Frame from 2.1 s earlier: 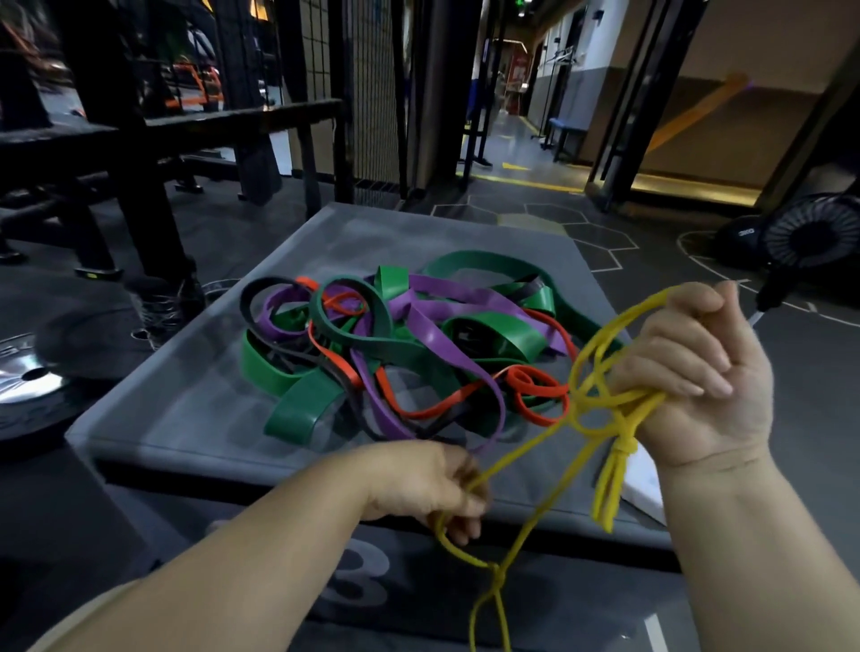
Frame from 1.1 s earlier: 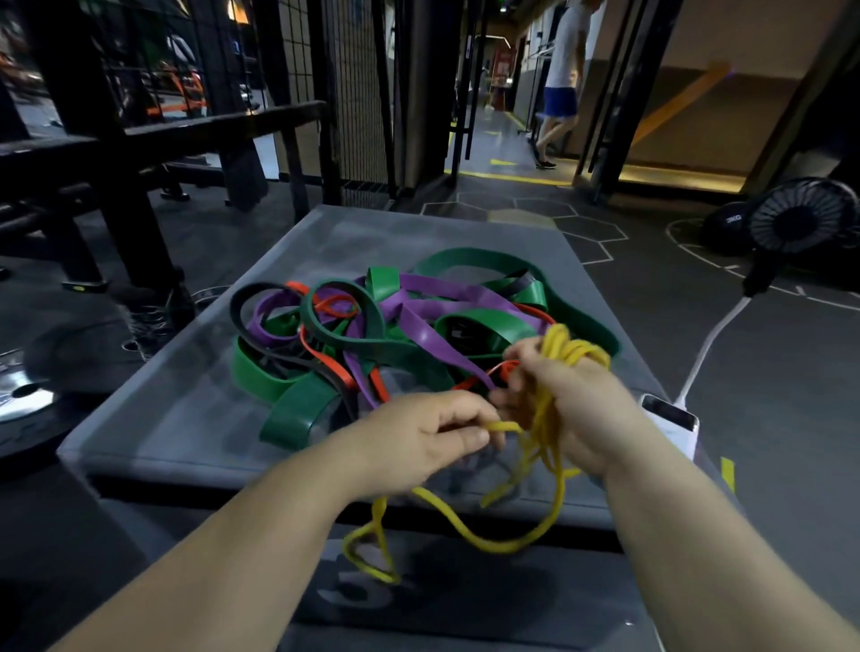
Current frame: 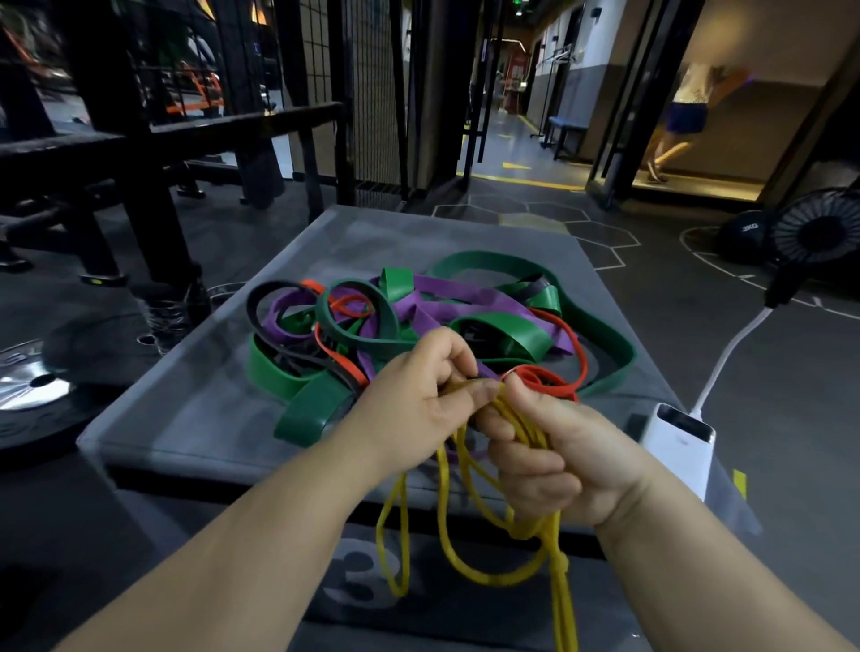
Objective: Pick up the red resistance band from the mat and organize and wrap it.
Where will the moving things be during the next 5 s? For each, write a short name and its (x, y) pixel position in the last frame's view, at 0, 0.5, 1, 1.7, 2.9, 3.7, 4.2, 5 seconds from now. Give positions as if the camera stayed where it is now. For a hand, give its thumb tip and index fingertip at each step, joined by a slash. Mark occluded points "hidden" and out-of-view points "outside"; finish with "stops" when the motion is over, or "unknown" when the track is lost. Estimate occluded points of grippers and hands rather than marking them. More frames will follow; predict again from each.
yellow resistance band: (508, 470) (516, 474) (516, 457) (520, 438) (622, 396) (537, 439) (503, 469) (616, 384)
left hand: (501, 381)/(476, 372) (523, 430)/(521, 387) (467, 404)/(476, 404) (483, 433)/(470, 427) (472, 447)/(470, 454) (461, 400)/(449, 400) (481, 394)/(471, 387) (449, 416)/(451, 404)
right hand: (508, 375)/(501, 437) (530, 374)/(541, 404) (543, 397)/(542, 423) (636, 335)/(615, 377) (713, 290)/(705, 301) (514, 355)/(515, 391) (526, 364)/(535, 426) (704, 292)/(722, 326)

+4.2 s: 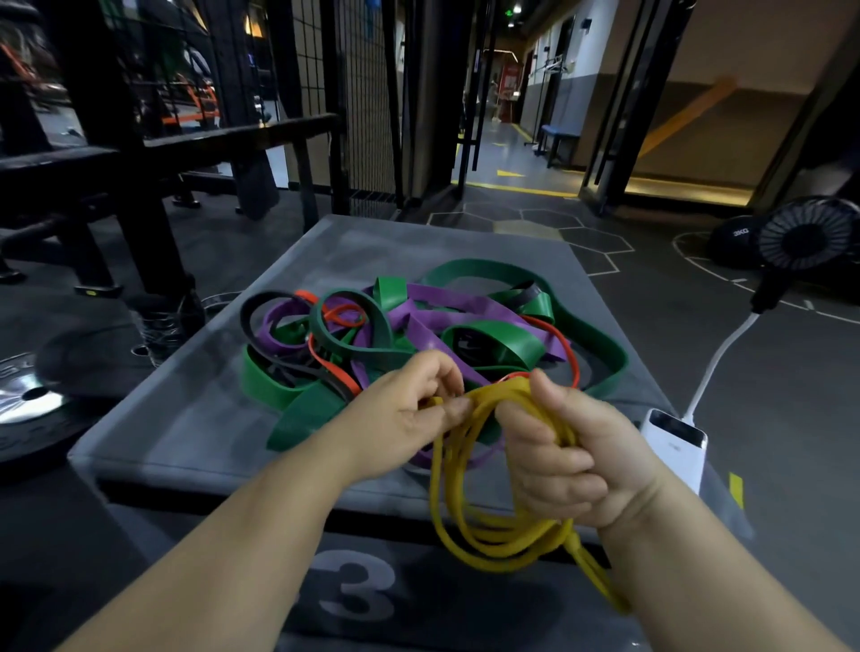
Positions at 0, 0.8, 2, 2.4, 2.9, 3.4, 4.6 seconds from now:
yellow resistance band: (494, 477) (606, 391) (604, 401) (537, 425) (518, 441) (496, 481) (512, 410)
left hand: (473, 402)/(463, 396) (442, 424)/(444, 412) (428, 376)/(426, 391) (481, 410)/(496, 393) (501, 434)/(495, 423) (489, 487)/(507, 370) (477, 420)/(467, 420)
right hand: (515, 373)/(524, 434) (689, 299)/(708, 333) (643, 325)/(648, 348) (517, 379)/(526, 399) (483, 423)/(477, 431) (511, 488)/(503, 491) (541, 367)/(556, 380)

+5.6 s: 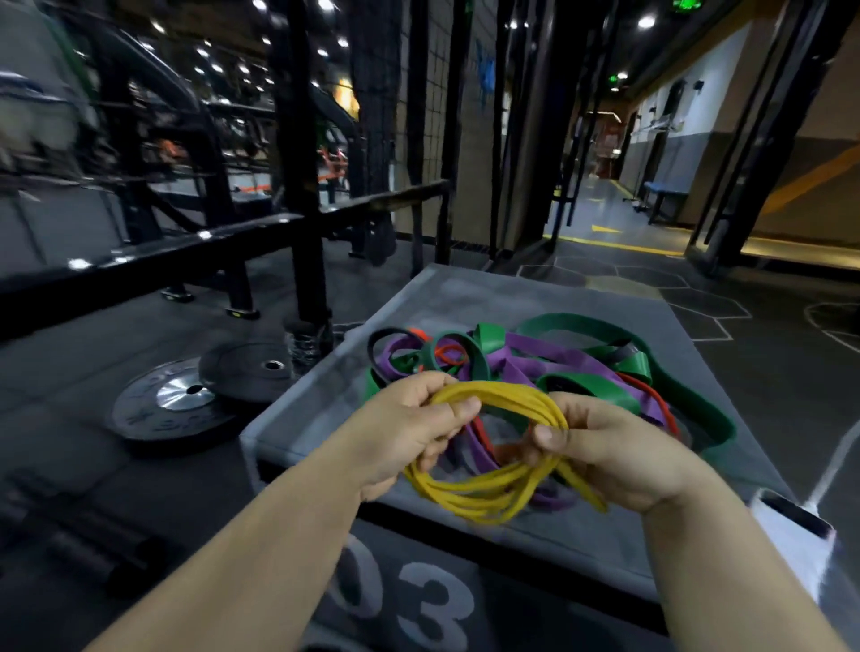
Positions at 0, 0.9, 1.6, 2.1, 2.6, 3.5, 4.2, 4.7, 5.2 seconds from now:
red resistance band: (645, 397) (645, 397) (645, 397) (645, 397) (645, 397) (645, 397) (568, 407) (591, 413) (643, 372)

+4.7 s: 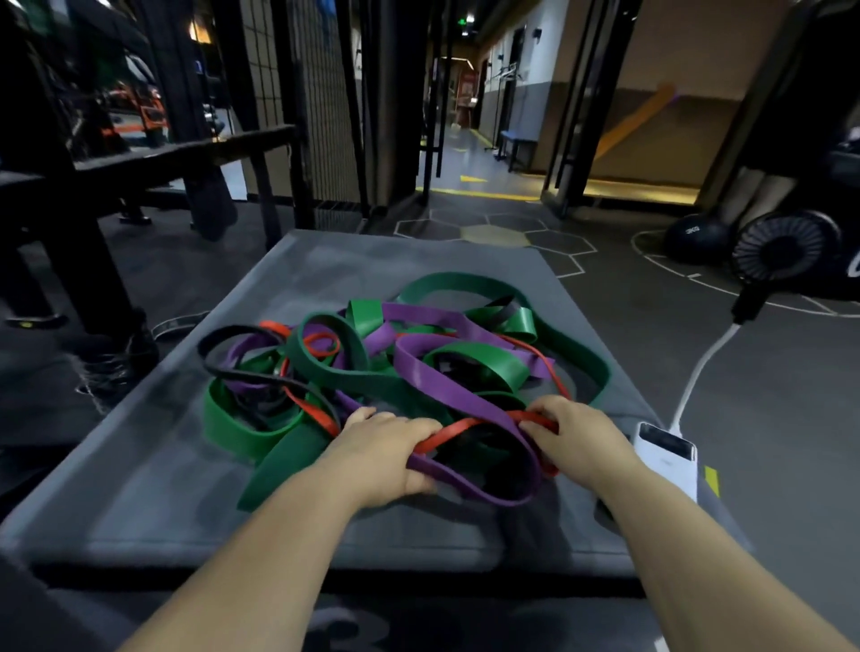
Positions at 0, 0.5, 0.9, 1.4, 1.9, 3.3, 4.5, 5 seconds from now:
red resistance band: (504, 419) (553, 371) (577, 388) (527, 387) (487, 220) outside outside outside
purple resistance band: (437, 376) (416, 346) (422, 360) (441, 352) (444, 307) (381, 270) (402, 254) (466, 248)
black resistance band: (255, 374) (255, 374) (255, 374) (255, 374) (255, 374) (255, 374) (373, 296) (410, 276)
left hand: (442, 481)/(445, 420) (361, 345)/(346, 389) (374, 375)/(357, 382) (438, 393)/(429, 371) (480, 303)/(447, 247) (373, 30)/(374, 79) outside/(388, 14) (487, 86)/(491, 101)
right hand: (522, 423)/(528, 423) (600, 333)/(582, 365) (607, 358)/(625, 366) (507, 442)/(527, 410) (482, 252)/(480, 227) outside (424, 10)/outside outside

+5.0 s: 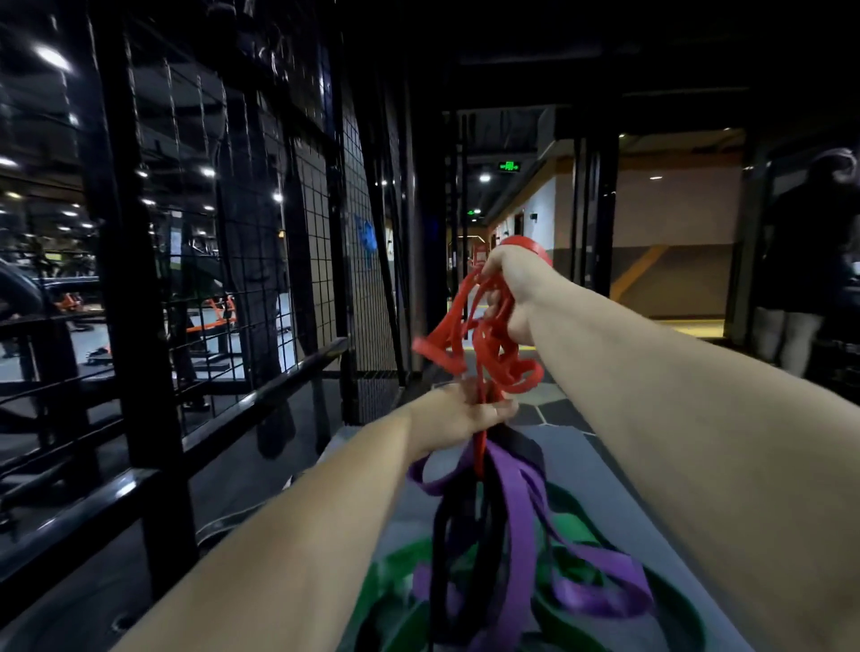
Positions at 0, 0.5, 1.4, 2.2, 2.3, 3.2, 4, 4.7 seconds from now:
red resistance band: (484, 336) (488, 424) (425, 427) (442, 445) (437, 451) (410, 469) (410, 455) (419, 462)
purple resistance band: (517, 524) (461, 529) (498, 455) (520, 506) (525, 512) (480, 470) (498, 459) (492, 412)
black resistance band: (464, 538) (417, 534) (474, 485) (472, 533) (485, 546) (457, 497) (450, 471) (464, 471)
left hand: (516, 399)/(521, 407) (446, 386)/(456, 410) (430, 347)/(436, 355) (451, 392)/(453, 401) (445, 397)/(442, 397) (413, 420)/(417, 434) (401, 402)/(415, 405) (416, 435)/(429, 428)
right hand: (480, 282)/(486, 276) (504, 375)/(511, 412) (474, 390)/(453, 329) (492, 455)/(470, 409) (481, 456)/(456, 405) (466, 417)/(455, 387) (474, 390)/(472, 374) (484, 367)/(494, 345)

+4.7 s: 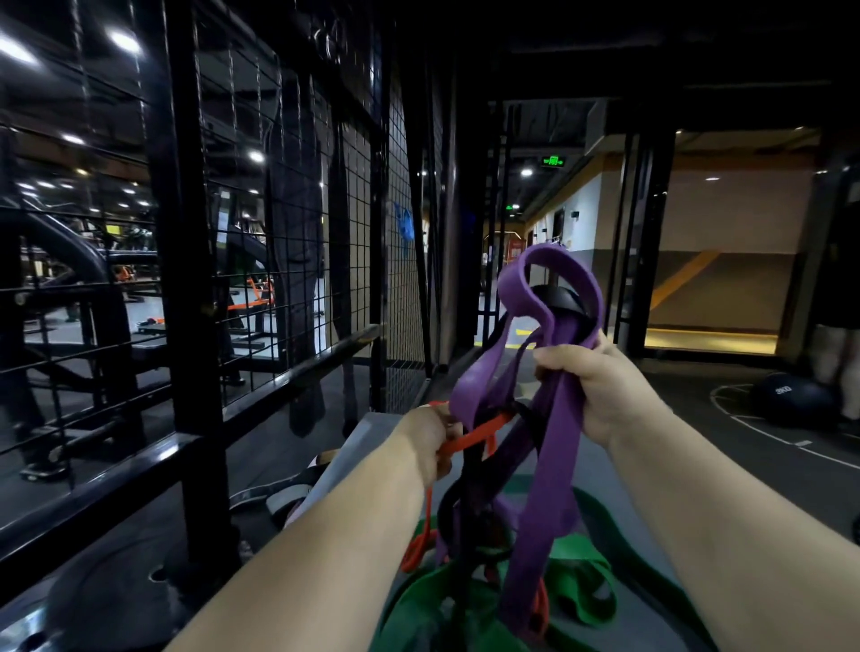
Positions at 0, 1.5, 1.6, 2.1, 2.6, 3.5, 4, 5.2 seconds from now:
red resistance band: (450, 450) (458, 461) (463, 454) (515, 323) (498, 417) (481, 435) (483, 424) (516, 433)
purple resistance band: (544, 403) (549, 615) stops
black resistance band: (494, 464) (543, 505) (544, 505) (576, 367) (567, 428) (539, 454) (541, 487) (545, 479)
left hand: (448, 422)/(463, 417) (440, 409)/(456, 416) (456, 414)/(467, 422) (490, 238)/(500, 240) (483, 344)/(492, 345) (486, 343)/(486, 343) (496, 353)/(498, 334) (519, 364)/(510, 367)
right hand: (528, 358)/(541, 336) (512, 455)/(524, 452) (511, 431)/(522, 432) (570, 151)/(571, 176) (513, 308)/(526, 327) (522, 356)/(524, 362) (509, 397)/(513, 400) (530, 361)/(538, 371)

